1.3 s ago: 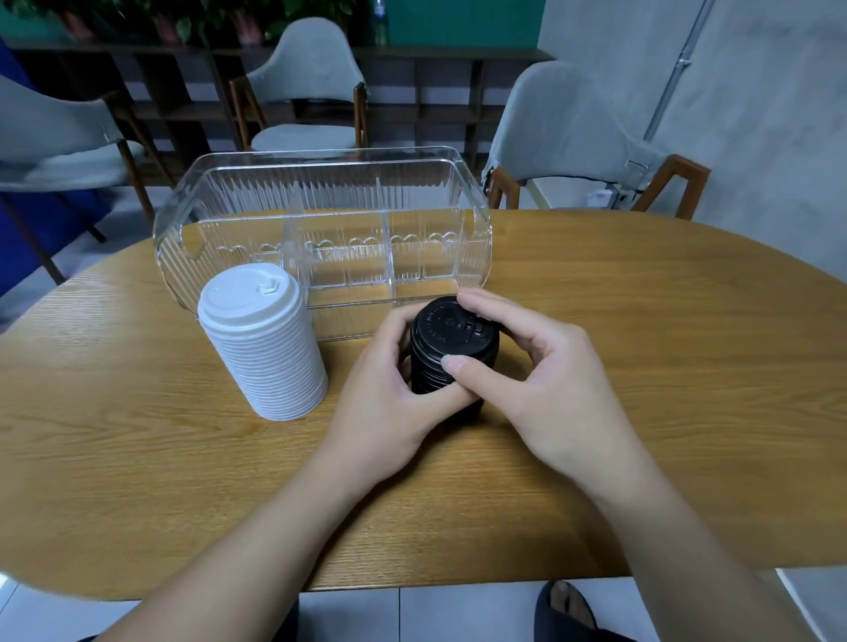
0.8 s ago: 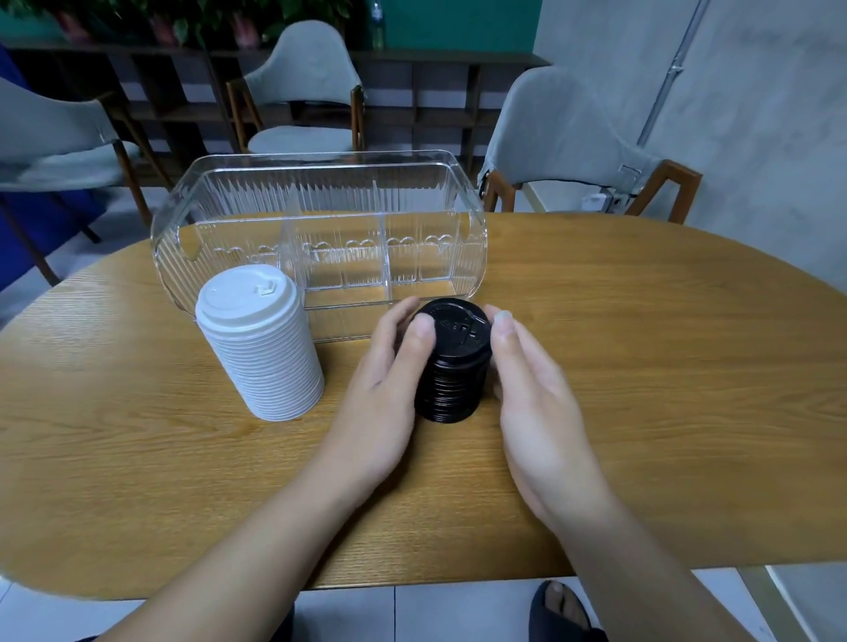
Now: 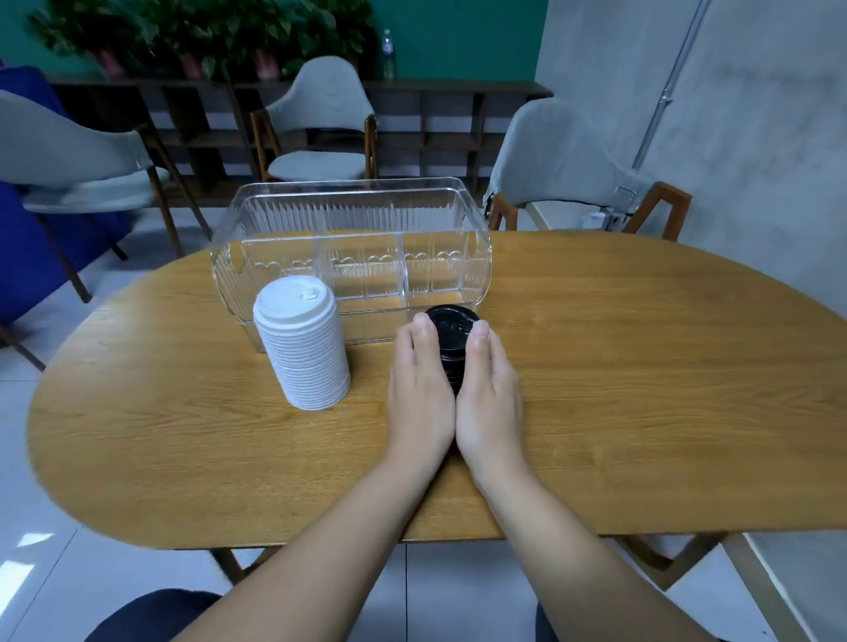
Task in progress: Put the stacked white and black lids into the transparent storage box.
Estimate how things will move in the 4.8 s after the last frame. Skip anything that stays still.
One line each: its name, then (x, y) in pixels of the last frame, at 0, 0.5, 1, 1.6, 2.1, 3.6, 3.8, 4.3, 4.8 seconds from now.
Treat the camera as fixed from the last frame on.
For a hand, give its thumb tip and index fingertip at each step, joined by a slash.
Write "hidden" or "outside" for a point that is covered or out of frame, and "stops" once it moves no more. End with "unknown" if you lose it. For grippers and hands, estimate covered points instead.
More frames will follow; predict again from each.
stack of white lids: (302, 342) (302, 342) (302, 342) (302, 342) (302, 342) (284, 309) (268, 254) (261, 218) (261, 221)
stack of black lids: (451, 347) (437, 350) (430, 336) (426, 321) stops
left hand: (417, 321)/(446, 343) (408, 308)/(429, 322) (407, 320)/(419, 326) (385, 200)/(389, 249) (209, 183)/(226, 174) (298, 341)/(271, 322) (240, 328)/(225, 281) (267, 261)/(237, 244) (270, 239)/(234, 222)
right hand: (483, 327)/(455, 328) (464, 317)/(438, 325) (459, 323)/(439, 322) (448, 254)/(466, 261) (306, 194)/(324, 176) (258, 289)/(258, 216) (237, 213)/(253, 149) (239, 192)/(242, 145) (248, 211)/(254, 167)

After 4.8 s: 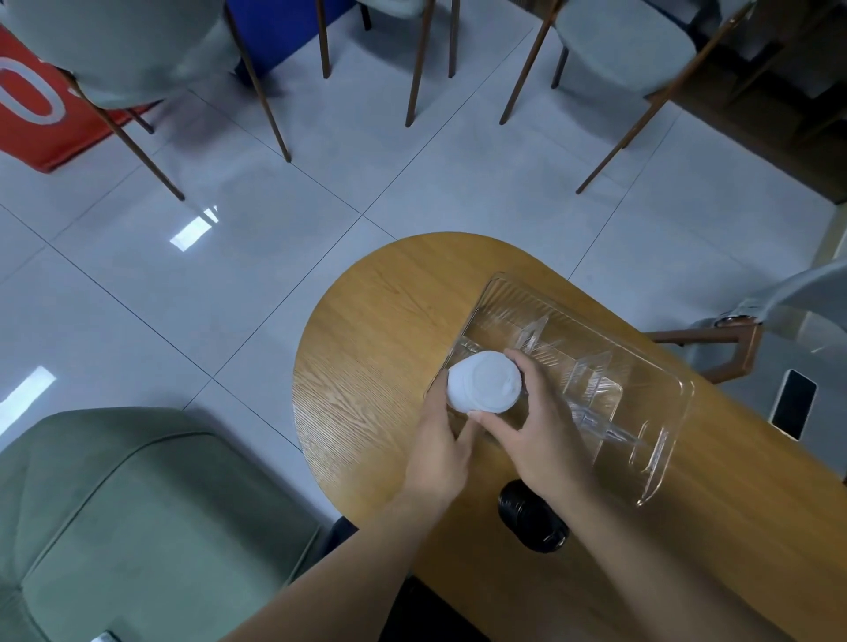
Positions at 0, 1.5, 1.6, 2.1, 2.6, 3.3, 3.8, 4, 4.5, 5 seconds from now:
stack of black lids: (532, 516) (532, 516) (532, 516) (535, 518) (543, 528) (559, 445) (552, 425) (551, 423) (535, 421) (544, 426)
left hand: (479, 409)/(464, 366) (469, 507)/(457, 442) (476, 527)/(470, 459) (508, 551)/(511, 481) (515, 544)/(517, 485) (538, 471)/(533, 419) (548, 456)/(539, 404) (541, 452)/(532, 401) (523, 450)/(512, 403) (528, 475)/(517, 406)
right hand: (475, 414)/(505, 353) (546, 514)/(571, 475) (551, 543)/(577, 504) (520, 557)/(558, 495) (539, 564)/(570, 507) (551, 487)/(587, 420) (547, 455)/(579, 396) (544, 452)/(577, 399) (530, 447)/(561, 399) (544, 450)/(574, 409)

